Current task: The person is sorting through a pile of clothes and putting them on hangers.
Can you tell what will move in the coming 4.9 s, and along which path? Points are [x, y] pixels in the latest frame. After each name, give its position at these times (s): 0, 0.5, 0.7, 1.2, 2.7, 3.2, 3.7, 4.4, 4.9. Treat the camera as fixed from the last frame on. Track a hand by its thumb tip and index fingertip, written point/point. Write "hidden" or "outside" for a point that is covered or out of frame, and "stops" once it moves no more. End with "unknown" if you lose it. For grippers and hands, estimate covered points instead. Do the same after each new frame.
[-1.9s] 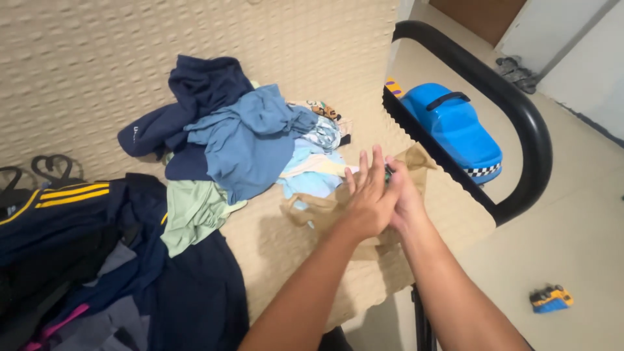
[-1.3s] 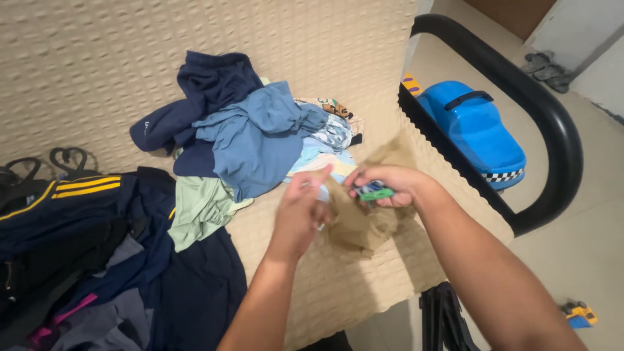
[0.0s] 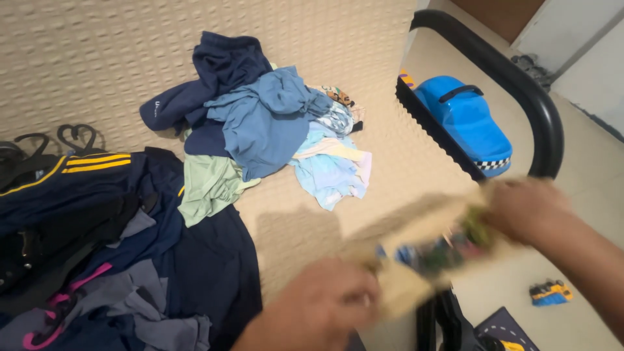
tan plastic bag: [429, 252] [399, 292] [361, 293] hidden hidden hidden hidden hidden hidden
pink hanger: [73, 292] [73, 292] [73, 292] [56, 287] [7, 196] [29, 200] outside outside outside
black shorts with zipper: [59, 244] [59, 244] [59, 244] [59, 244] [59, 244] [59, 244] [59, 244] [59, 244] outside
dark blue garment: [127, 255] [127, 255] [127, 255] [127, 255] [111, 223] outside stops
gray garment: [137, 302] [137, 302] [137, 302] [137, 302] [137, 302] [66, 230] [184, 328] stops
left hand: [352, 317]/[360, 316] [346, 327]/[343, 323] [303, 327]/[311, 312] [50, 315]/[44, 302] outside outside outside outside outside

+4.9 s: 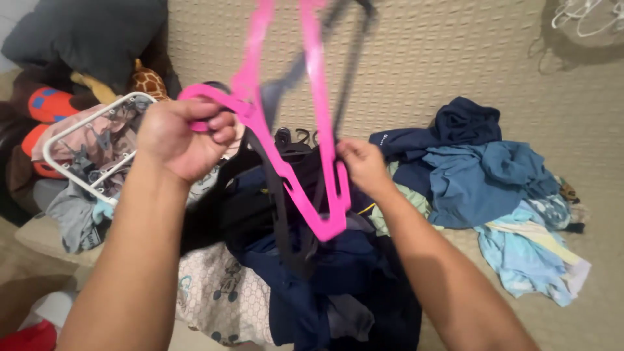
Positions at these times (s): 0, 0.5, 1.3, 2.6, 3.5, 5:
pink hanger: [293, 112] [273, 38] [359, 196] outside outside hidden
black plastic hangers: [307, 127] [289, 87] [372, 177] outside hidden hidden
black shorts with zipper: [244, 200] [331, 251] [331, 251] [331, 251] [331, 251] [374, 199]
dark blue garment: [322, 273] [322, 273] [322, 273] [322, 273] [322, 273] [406, 234]
left hand: [208, 105]/[199, 105] [191, 80]/[189, 80] [357, 94]/[366, 119] outside outside [356, 200]/[354, 185]
right hand: [348, 148]/[341, 143] [278, 234]/[290, 191] [390, 200]/[402, 177] outside outside [403, 193]/[409, 158]

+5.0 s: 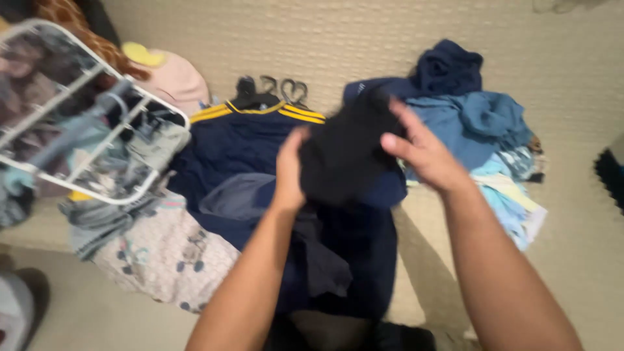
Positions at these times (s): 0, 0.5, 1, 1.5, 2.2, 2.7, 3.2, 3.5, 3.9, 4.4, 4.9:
black shorts with zipper: [346, 151] [495, 39] [419, 88] stops
dark blue garment: [380, 187] [506, 106] [496, 168] stops
gray garment: [258, 205] [308, 216] [345, 192] [468, 160] [483, 107] stops
navy jersey with yellow stripes: [249, 146] [249, 146] [249, 146] [249, 146] [306, 182] [310, 191] [328, 222] [329, 258] [331, 224] [329, 226] [344, 252]
plain navy T-shirt: [366, 258] [366, 258] [366, 258] [366, 258] [366, 258] [366, 258] [225, 154] [205, 179] [429, 178] outside outside
pair of black shirt hangers: [278, 93] [278, 93] [278, 93] [278, 93] [281, 132] [288, 117] [314, 119] [324, 180] [265, 193] [324, 144] [323, 97]
left hand: [327, 153]/[325, 137] [288, 236]/[285, 169] [348, 205]/[345, 165] [293, 243]/[293, 227] [271, 169]/[257, 154] [290, 176]/[282, 160] [329, 158]/[299, 137] [324, 154]/[290, 136] [241, 154]/[240, 152] [275, 108]/[267, 115] [212, 94]/[242, 102]
right hand: [378, 143]/[385, 104] [547, 57]/[589, 9] [344, 224]/[350, 170] [550, 39]/[541, 38] [325, 142]/[336, 129] [315, 133]/[320, 127] [347, 167]/[343, 156] [355, 188]/[345, 166] [457, 139]/[453, 143] [433, 181]/[497, 158] [383, 197]/[401, 171]

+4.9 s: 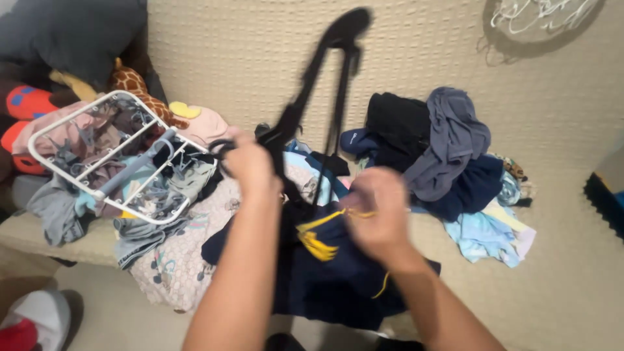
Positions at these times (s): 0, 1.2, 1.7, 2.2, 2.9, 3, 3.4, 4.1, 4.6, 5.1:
navy jersey with yellow stripes: [336, 258] [365, 251] [524, 66] [454, 155] stops
plain navy T-shirt: [327, 297] [288, 260] [408, 153] [413, 171] stops
pair of black shirt hangers: [307, 127] [174, 83] [289, 195] [397, 185] outside outside outside hidden hidden hidden
white clip drying rack with small clothes: [122, 156] [122, 156] [122, 156] [122, 156] [122, 156] [122, 156] [122, 156] [122, 156] [87, 142] [74, 138]
beige Mickey Mouse print shirt: [180, 258] [180, 258] [180, 258] [180, 258] [180, 258] [180, 258] [180, 258] [180, 258] [223, 225] [245, 225]
lavender top on hanger: hidden hidden [298, 253] [298, 253] [298, 253] [298, 253] [298, 253] [298, 253] [306, 240] [315, 257]
light blue top on hanger: [307, 161] [307, 161] [307, 161] [307, 161] [307, 161] [307, 161] [307, 161] [307, 161] [323, 239] [348, 183]
dark teal top on hanger: [322, 166] [322, 166] [322, 166] [322, 166] [322, 166] [322, 166] [322, 166] [322, 166] [333, 200] [344, 236]
small black top on hanger: [328, 162] [328, 162] [328, 162] [328, 162] [328, 162] [328, 162] [328, 162] [328, 162] [328, 162] [316, 171]
left hand: [231, 128]/[253, 134] [71, 85]/[100, 68] [286, 177]/[278, 178] [408, 218]/[390, 197] outside outside [397, 319]/[398, 313] [252, 257]/[249, 247] [143, 208]/[143, 199] [136, 201]/[127, 191]
right hand: [350, 195]/[362, 175] [337, 233]/[335, 218] [454, 20]/[464, 15] [425, 249]/[426, 212] outside outside outside [265, 177]/[290, 153] [283, 183]/[300, 150] [352, 208]/[366, 170]

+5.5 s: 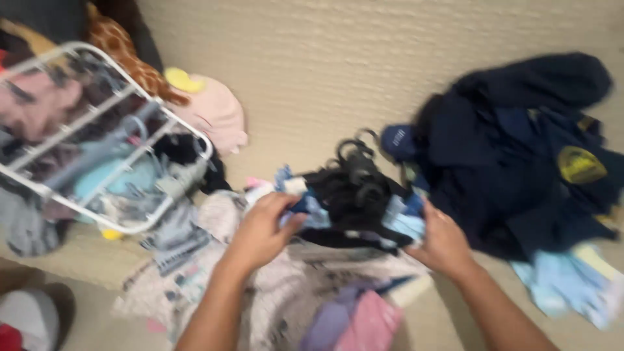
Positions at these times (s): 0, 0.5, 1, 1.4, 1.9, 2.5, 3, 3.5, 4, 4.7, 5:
beige Mickey Mouse print shirt: [273, 292] [219, 335] [193, 274] stops
lavender top on hanger: [336, 317] [331, 326] [346, 261] [362, 242] stops
light blue top on hanger: [405, 224] [355, 263] [311, 284] stops
dark teal top on hanger: [322, 210] [315, 209] [315, 209] [354, 203] [349, 203] [369, 225] stops
cream top on hanger: [405, 290] [304, 178] [304, 178] [304, 178] [304, 178] [340, 200] [335, 216] [355, 240] stops
pink dotted top on hanger: [371, 322] [369, 334] [369, 334] [369, 334] [369, 334] [369, 334] [369, 334] [336, 197] [331, 198] [391, 234] [391, 234]
small black top on hanger: [346, 190] [362, 184] [362, 184] [362, 184] [362, 184] [362, 184] [362, 184] [362, 184] [362, 184] [327, 195] [330, 195]
handful of blue clothespins: hidden hidden [408, 250] [301, 169] [265, 187] [282, 167] [286, 172] [258, 226] [284, 171] [246, 264] [192, 270]
left hand: [299, 217]/[294, 205] [317, 242]/[315, 224] [277, 170]/[278, 171] [304, 163]/[299, 161] [280, 194]/[276, 189] [279, 149]/[283, 149] [294, 174]/[294, 163] [267, 213]/[273, 213] [282, 165]/[280, 155] [247, 274]/[251, 254] [176, 262]/[203, 242]
right hand: [408, 250]/[425, 197] [396, 239]/[391, 221] [416, 250]/[406, 246] [404, 180]/[417, 172] [406, 223]/[414, 214] [405, 193]/[410, 190] [402, 236]/[402, 228] [403, 190]/[407, 197] [383, 224]/[394, 217] [371, 175]/[382, 182] [371, 206]/[386, 202]

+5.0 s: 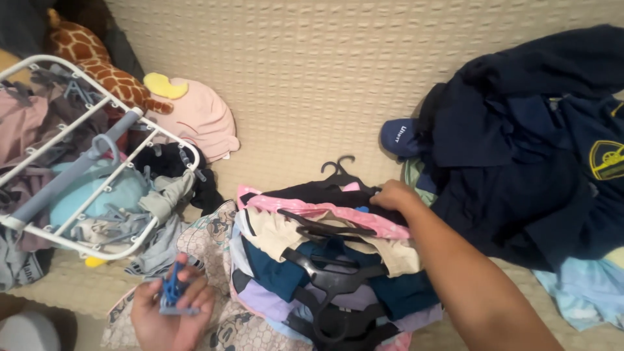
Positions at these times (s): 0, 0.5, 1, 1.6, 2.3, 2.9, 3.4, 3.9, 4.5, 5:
small black top on hanger: [327, 195] [340, 227] [353, 199] [353, 199] [353, 199] [353, 199] [353, 199] [353, 199] [353, 199] [327, 202]
handful of blue clothespins: [174, 292] [224, 172] [536, 345] outside outside outside outside hidden hidden hidden
left hand: [155, 285]/[184, 262] [218, 154]/[224, 156] outside/[565, 344] outside outside outside outside outside [352, 337]/[356, 315] [333, 251]/[325, 219]
right hand: [370, 204]/[386, 198] [404, 301]/[390, 283] [545, 332]/[523, 311] outside outside outside outside outside outside/[476, 346] [372, 223]/[364, 221]

